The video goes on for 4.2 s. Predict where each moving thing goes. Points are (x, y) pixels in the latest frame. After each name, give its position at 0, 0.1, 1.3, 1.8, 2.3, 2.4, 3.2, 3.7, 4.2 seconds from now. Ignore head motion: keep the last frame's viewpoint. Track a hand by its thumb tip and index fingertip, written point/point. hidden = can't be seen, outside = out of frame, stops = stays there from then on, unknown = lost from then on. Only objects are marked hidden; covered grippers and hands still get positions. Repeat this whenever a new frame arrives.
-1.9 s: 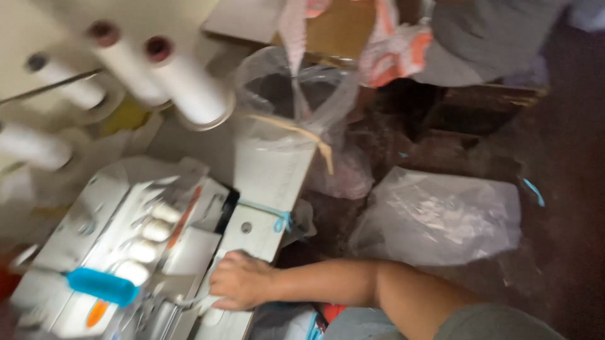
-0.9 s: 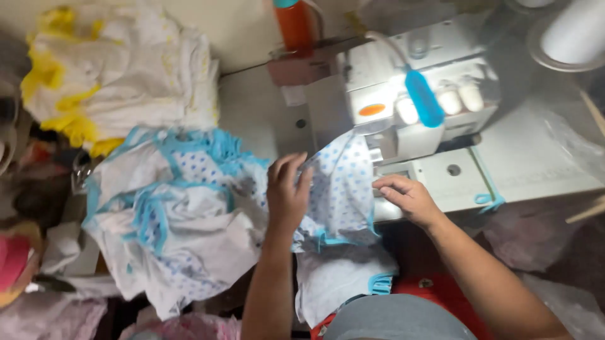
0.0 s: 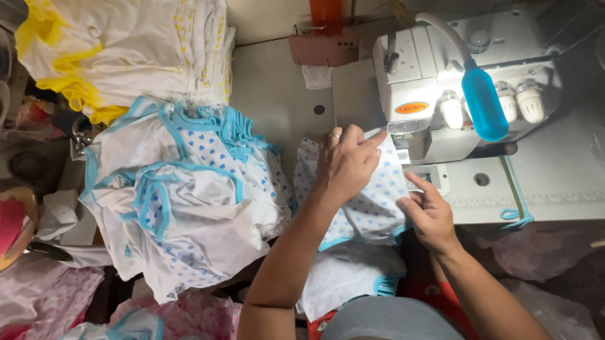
white baby top with blue hearts and blue trim: (359, 196) (357, 197) (435, 202) (367, 257) (333, 278) stops
white baby top with blue hearts and blue trim: (191, 212) (191, 212) (191, 212) (191, 212) (191, 212) (193, 226) (280, 273) (320, 198) (287, 148)
left hand: (377, 151)/(387, 136) (379, 143)/(384, 133) (411, 221)/(416, 207) (302, 283)/(306, 264) (161, 246)/(150, 243) (158, 236)/(155, 252) (136, 333)/(152, 314) (180, 229)/(185, 236) (141, 165)/(163, 148)
right hand: (400, 200)/(404, 175) (403, 197)/(405, 182) (477, 204)/(483, 179) (434, 280)/(425, 256) (352, 283)/(351, 278) (333, 300)/(327, 293) (347, 282)/(339, 250) (412, 180)/(407, 161) (356, 167)/(347, 156)

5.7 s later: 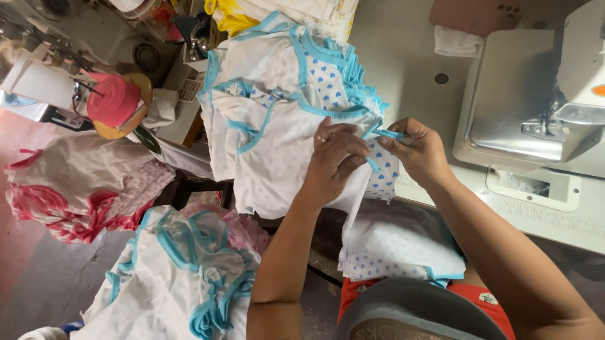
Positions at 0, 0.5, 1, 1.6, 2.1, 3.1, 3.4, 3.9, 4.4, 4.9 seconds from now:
white baby top with blue hearts and blue trim: (298, 161) (301, 159) (304, 157) (303, 156) (301, 155) (303, 155) (303, 154) (311, 154) stops
left hand: (370, 157)/(370, 155) (393, 163)/(383, 158) (375, 167)/(366, 166) (365, 172)/(357, 174) (368, 143)/(357, 127) (332, 140)/(332, 143) (332, 140)/(336, 140) (397, 159)/(399, 152) (396, 151)/(383, 150) (392, 157)/(386, 150)
right hand: (380, 140)/(389, 139) (388, 146)/(397, 144) (380, 171)/(385, 167) (387, 171)/(385, 166) (384, 166)/(386, 168) (378, 160)/(387, 140) (384, 155)/(385, 145) (396, 146)/(398, 150) (393, 153)/(390, 152) (390, 157)/(393, 151)

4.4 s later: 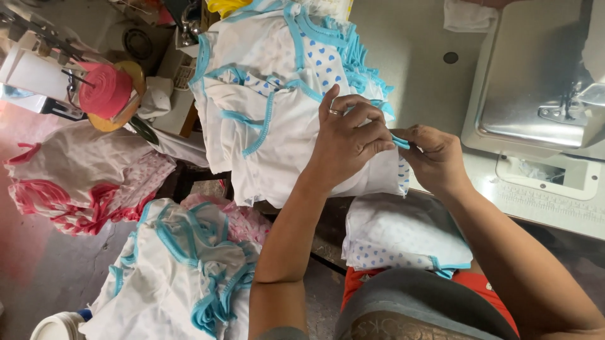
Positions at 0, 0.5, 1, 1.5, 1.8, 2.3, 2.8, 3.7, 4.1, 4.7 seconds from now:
white baby top with blue hearts and blue trim: (307, 146) (308, 143) (338, 160) (485, 201) (471, 167) (484, 172) (484, 172) (496, 168) (499, 152) (491, 136)
left hand: (399, 140)/(385, 140) (395, 147)/(388, 140) (354, 135)/(350, 131) (465, 104)/(453, 109) (569, 122)/(571, 108) (561, 139)/(560, 116) (564, 132)/(562, 112) (571, 120)/(569, 118) (570, 99)/(556, 97) (558, 70)/(568, 6)
right hand: (395, 142)/(393, 141) (393, 147)/(396, 140) (411, 193)/(422, 193) (553, 302)/(578, 320) (502, 240)/(506, 243) (530, 164)/(555, 161) (531, 168)/(548, 164) (524, 187)/(516, 190) (543, 171)/(536, 172) (530, 176)/(529, 186)

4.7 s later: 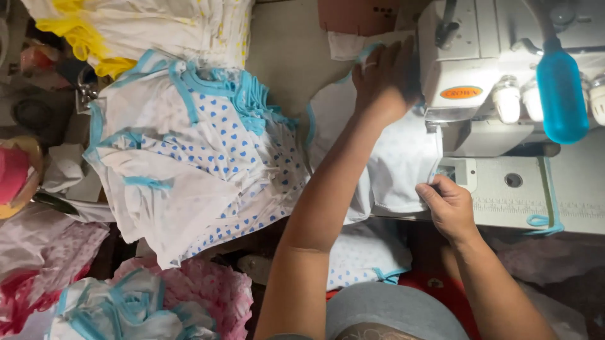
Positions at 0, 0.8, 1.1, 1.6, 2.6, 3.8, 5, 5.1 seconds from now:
white baby top with blue hearts and blue trim: (383, 156) (372, 126) (379, 128) (392, 140) (387, 154) (389, 159) (375, 86) (366, 80)
left hand: (418, 91)/(409, 40) (412, 167)/(406, 171) (418, 172)/(414, 175) (420, 187)/(417, 184) (414, 219)/(418, 217) (440, 237)/(439, 236) (337, 91)/(327, 86) (319, 71)/(312, 64)
right hand: (421, 186)/(423, 195) (445, 170)/(454, 158) (440, 170)/(422, 163) outside/(596, 200) (540, 192)/(535, 174) (435, 236)/(434, 213) (406, 170)/(396, 164) (441, 163)/(429, 160)

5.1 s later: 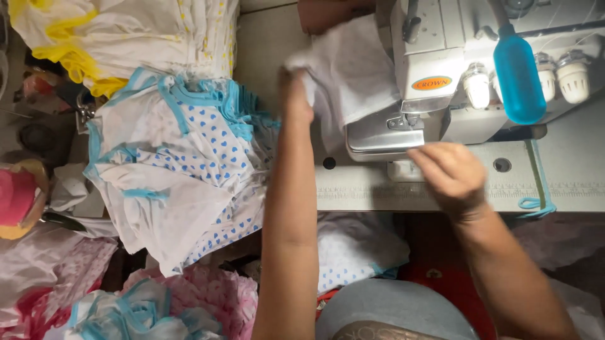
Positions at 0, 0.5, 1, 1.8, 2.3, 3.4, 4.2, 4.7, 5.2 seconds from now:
white baby top with blue hearts and blue trim: (348, 77) (353, 168) (378, 175) (351, 138) (429, 213) (315, 285) stops
white baby top with blue hearts and blue trim: (163, 208) (163, 208) (163, 208) (163, 208) (163, 208) (169, 201) (220, 222) (250, 213) (291, 248)
left hand: (303, 73)/(296, 67) (329, 157)/(331, 155) (392, 133)/(400, 116) (350, 72)/(357, 52) (391, 217)/(400, 196) (175, 218)/(168, 207) (284, 251)/(279, 252) (252, 224)/(230, 204) (279, 282)/(270, 253)
right hand: (424, 153)/(412, 151) (457, 172)/(455, 172) (419, 188)/(429, 166) (360, 169)/(353, 152) (484, 231)/(473, 200) (302, 276)/(298, 268) (201, 201)/(199, 193) (249, 200)/(251, 209) (301, 228)/(296, 240)

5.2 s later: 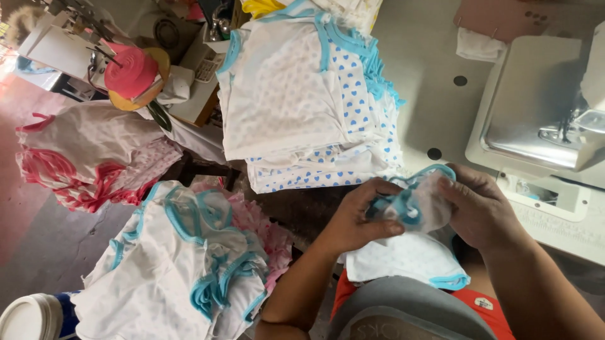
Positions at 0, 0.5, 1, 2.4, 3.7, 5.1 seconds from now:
white baby top with blue hearts and blue trim: (414, 200) (440, 225) (359, 220) (345, 164) (352, 169) (490, 185)
left hand: (399, 224)/(398, 195) (391, 274)/(378, 253) (283, 182)/(286, 165) (394, 148)/(386, 144) (362, 146)/(363, 144) (551, 147)/(553, 131)
right hand: (442, 183)/(432, 192) (522, 200)/(502, 198) (445, 143)/(427, 138) (394, 152)/(394, 149) (421, 194)/(424, 188) (523, 187)/(519, 187)

